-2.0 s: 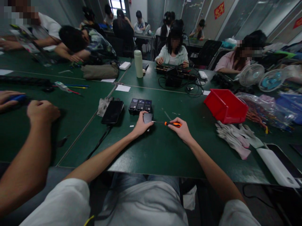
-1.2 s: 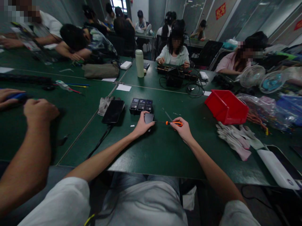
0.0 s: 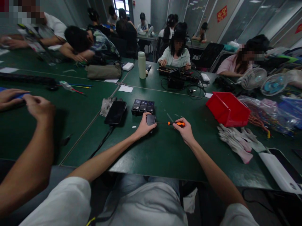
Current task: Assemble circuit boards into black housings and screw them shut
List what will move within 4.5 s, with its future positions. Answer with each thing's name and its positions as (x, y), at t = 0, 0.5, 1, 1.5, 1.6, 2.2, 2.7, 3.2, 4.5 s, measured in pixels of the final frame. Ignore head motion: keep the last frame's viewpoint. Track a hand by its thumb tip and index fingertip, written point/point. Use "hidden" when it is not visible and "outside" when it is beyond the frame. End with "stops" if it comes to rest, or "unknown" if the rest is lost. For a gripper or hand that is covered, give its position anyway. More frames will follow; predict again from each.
left hand: (156, 124)/(152, 115) (155, 123)/(152, 114) (155, 123)/(151, 114) (156, 123)/(152, 114) (156, 123)/(152, 114) (156, 124)/(153, 113) (153, 120)/(150, 111) (151, 117)/(148, 110) (152, 118)/(147, 111)

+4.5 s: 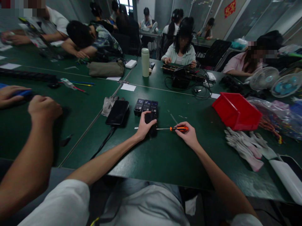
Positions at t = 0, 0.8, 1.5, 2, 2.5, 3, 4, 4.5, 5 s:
orange-handled screwdriver: (175, 129) (184, 129) (185, 129) (185, 130) (183, 132) (181, 133) (202, 135) (212, 136) (212, 136)
black housing: (151, 123) (153, 121) (135, 102) (141, 105) (141, 106) (142, 110) stops
black housing: (139, 106) (139, 106) (139, 106) (149, 111) stops
pair of black housings: (151, 105) (151, 105) (151, 105) (157, 110) (156, 109) (156, 109) (162, 113) (167, 115) (169, 117)
left hand: (156, 120)/(151, 113) (154, 115)/(150, 109) (141, 101)/(137, 94) (145, 101)/(143, 97) (144, 103)/(143, 98) (147, 100)/(146, 98) (161, 123)/(168, 105) (164, 127)/(163, 106) (168, 129)/(166, 108)
right hand: (177, 131)/(177, 126) (182, 127)/(183, 124) (183, 127)/(183, 125) (183, 127)/(183, 124) (180, 129)/(181, 127) (178, 132)/(178, 130) (199, 133)/(199, 125) (169, 129)/(173, 108) (172, 133)/(176, 110)

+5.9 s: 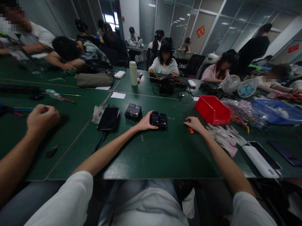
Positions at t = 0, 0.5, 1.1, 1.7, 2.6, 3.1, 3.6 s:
pair of black housings: (159, 120) (159, 120) (162, 121) (156, 109) (147, 116) stops
left hand: (157, 129)/(154, 111) (157, 129)/(155, 111) (160, 131)/(158, 112) (152, 120)/(155, 101) (150, 124)/(153, 107) (164, 134)/(168, 116) (166, 135)/(170, 119)
right hand: (185, 123)/(186, 121) (167, 131)/(167, 112) (164, 132)/(167, 114) (158, 119)/(161, 100) (155, 119)/(157, 105) (167, 134)/(170, 115) (167, 136)/(170, 117)

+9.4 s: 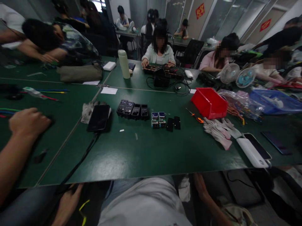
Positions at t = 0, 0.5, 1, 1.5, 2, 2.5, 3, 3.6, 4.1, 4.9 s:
right hand: (194, 170)/(190, 169) (177, 186)/(169, 180) (157, 131)/(160, 113) (157, 130)/(160, 115) (157, 130)/(159, 116) (157, 134)/(159, 118) (156, 135)/(158, 118) (155, 135)/(156, 119) (155, 133)/(155, 117) (156, 131)/(154, 118)

